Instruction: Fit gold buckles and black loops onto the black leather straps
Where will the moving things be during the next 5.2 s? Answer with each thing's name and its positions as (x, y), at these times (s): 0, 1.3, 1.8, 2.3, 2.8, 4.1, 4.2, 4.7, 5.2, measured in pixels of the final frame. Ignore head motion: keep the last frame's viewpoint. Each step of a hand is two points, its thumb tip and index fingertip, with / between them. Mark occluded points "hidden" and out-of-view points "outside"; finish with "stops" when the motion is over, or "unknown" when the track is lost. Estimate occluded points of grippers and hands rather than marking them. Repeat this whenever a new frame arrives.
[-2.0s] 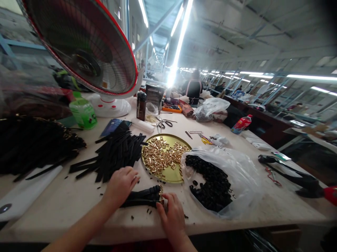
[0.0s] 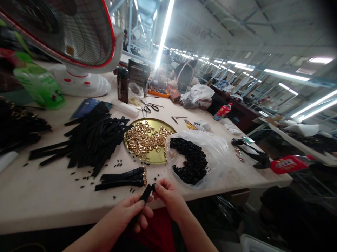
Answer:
black leather strap: (138, 206) (128, 177) (120, 180) (124, 190) (128, 195) (138, 203) (141, 202) (142, 201) (145, 201)
gold buckle: hidden hidden (153, 157) (138, 193) (141, 195) (140, 205) (139, 205) (140, 206) hidden
left hand: (150, 200)/(152, 201) (135, 178)/(136, 181) (135, 175)/(132, 179) (137, 192)/(132, 197) (137, 197)/(135, 204) (142, 208)/(137, 214) (142, 207)/(137, 214) (141, 208)/(137, 218) (143, 207)/(136, 217)
right hand: (157, 184)/(157, 189) (153, 158)/(152, 158) (153, 158)/(152, 159) (135, 210)/(133, 202) (140, 199)/(142, 190) (143, 201)/(142, 202) (142, 203)/(143, 203) stops

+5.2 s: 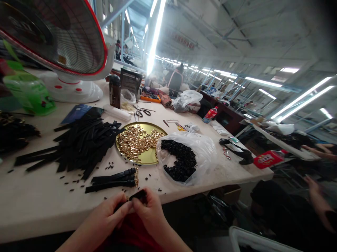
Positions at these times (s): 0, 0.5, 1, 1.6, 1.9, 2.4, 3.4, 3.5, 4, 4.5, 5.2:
black leather strap: (135, 197) (129, 187) (131, 182) (125, 189) (125, 194) (131, 193) (127, 203) (127, 202) (127, 199) (126, 199) (126, 209)
gold buckle: hidden hidden hidden hidden hidden hidden hidden hidden (129, 195) (132, 197) (146, 196)
small black loop: hidden (172, 161) (149, 174) (139, 182) (138, 185) (137, 190) (135, 198) (135, 198) hidden hidden hidden
left hand: (133, 202)/(126, 213) (135, 188)/(134, 193) (137, 181)/(137, 185) (132, 188)/(131, 195) (132, 192)/(133, 198) (134, 194)/(131, 203) (133, 201)/(133, 210) (133, 201)/(133, 210) (129, 200)/(132, 192) (132, 197)/(132, 206) (127, 213)/(125, 216)
right hand: (134, 199)/(134, 201) (172, 164)/(169, 164) (152, 168)/(154, 173) (140, 184)/(143, 183) (139, 188)/(141, 188) (139, 190)/(142, 190) (138, 198)/(139, 195) (137, 198)/(139, 195) (130, 198)/(130, 196) (147, 187)/(136, 196) (139, 200)/(144, 204)

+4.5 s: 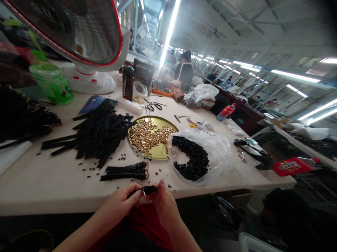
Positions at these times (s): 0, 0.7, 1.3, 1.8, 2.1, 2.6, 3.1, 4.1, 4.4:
black leather strap: (138, 192) (137, 206) (138, 210) (137, 220) (137, 221) (138, 212) (142, 210) (136, 217) (135, 210)
gold buckle: (144, 191) (157, 191) (154, 204) (154, 205) (153, 206) (153, 207) (156, 207) (154, 207) (152, 198)
left hand: (144, 191)/(144, 199) (138, 206)/(136, 208) (136, 214)/(140, 214) (135, 224)/(141, 222) (138, 225)/(145, 220) (141, 213)/(147, 208) (143, 211)/(140, 213) (139, 210)/(137, 213) (139, 207)/(138, 212)
right hand: (159, 182)/(148, 190) (150, 195)/(155, 198) (142, 205)/(142, 203) (144, 217)/(143, 214) (146, 216)/(145, 213) (146, 211)/(144, 208) (148, 208)/(143, 197) (141, 211)/(136, 198) (143, 201)/(139, 191)

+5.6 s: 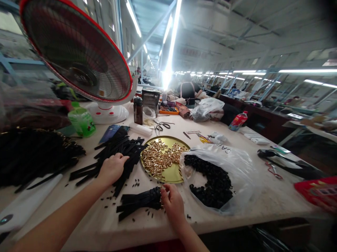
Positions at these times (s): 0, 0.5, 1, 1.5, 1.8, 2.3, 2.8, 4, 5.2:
black leather strap: hidden (126, 161) (132, 210) (147, 220) (159, 227) (153, 239) (135, 212) (159, 223) (155, 231)
small black loop: hidden hidden hidden (202, 171) (180, 204) (171, 219) (162, 246) (177, 215) (172, 219)
left hand: (123, 162)/(129, 158) (136, 164)/(135, 163) (147, 190)/(149, 187) (157, 213)/(157, 214) (170, 224)/(170, 225) (163, 236)/(162, 238) (139, 217)/(137, 211) (158, 223)/(163, 218) (158, 231)/(156, 240)
right hand: (163, 189)/(163, 188) (165, 189)/(164, 187) (206, 175)/(205, 174) (204, 174)/(201, 170) (183, 205)/(181, 200) (173, 217)/(171, 214) (163, 245)/(158, 225) (180, 211)/(178, 213) (174, 220)/(176, 222)

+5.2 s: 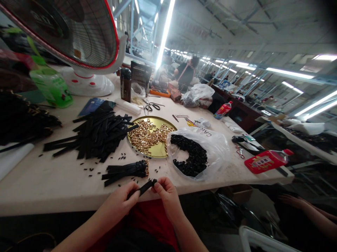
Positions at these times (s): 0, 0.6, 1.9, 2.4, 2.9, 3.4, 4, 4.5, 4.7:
black leather strap: (138, 192) (138, 193) (141, 177) (138, 176) (121, 176) (115, 183) (121, 182) (128, 184) (128, 188)
gold buckle: hidden hidden hidden hidden (148, 151) (150, 151) (134, 181) (141, 180) (138, 187)
left hand: (141, 191)/(139, 198) (140, 193)/(139, 202) (139, 181)/(142, 169) (136, 178)/(139, 166) (131, 168)/(131, 177) (129, 171)/(126, 180) (137, 175)/(132, 180) (139, 185)/(136, 188) (139, 190)/(139, 190)
right hand: (155, 184)/(157, 186) (152, 188)/(153, 187) (141, 177)/(141, 176) (138, 177)/(137, 174) (150, 151)/(151, 152) (149, 152)/(149, 150) (133, 185)/(133, 184) (141, 182)/(144, 182) (139, 189)/(144, 191)

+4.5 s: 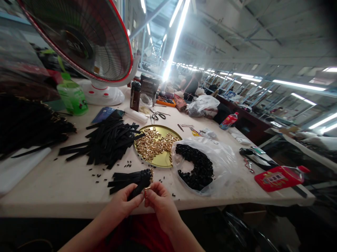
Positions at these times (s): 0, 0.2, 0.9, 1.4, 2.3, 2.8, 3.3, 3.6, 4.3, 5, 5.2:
black leather strap: (134, 193) (134, 197) (134, 194) (139, 198) (143, 199) (145, 201) stops
gold buckle: (147, 190) (144, 197) (145, 197) (152, 186) (145, 201) (144, 206) (142, 209) (143, 208) (143, 206) (144, 201) (142, 204)
left hand: (145, 194)/(141, 198) (144, 200)/(145, 201) (143, 195)/(141, 199) (143, 200)/(148, 198) (146, 203)/(143, 209) (144, 200)/(142, 213) (143, 203)/(139, 215) (142, 202)/(138, 215) (146, 208)/(142, 214) (145, 200)/(141, 210) (144, 200)/(139, 212)
right hand: (147, 192)/(150, 192) (145, 199)/(150, 202) (144, 199)/(146, 194) (156, 187)/(155, 184) (148, 194)/(147, 199) (145, 199)/(146, 199) (148, 197)/(146, 197) (141, 207)/(143, 200) (147, 204)/(145, 202) (145, 206)/(146, 199) (143, 208)/(144, 199)

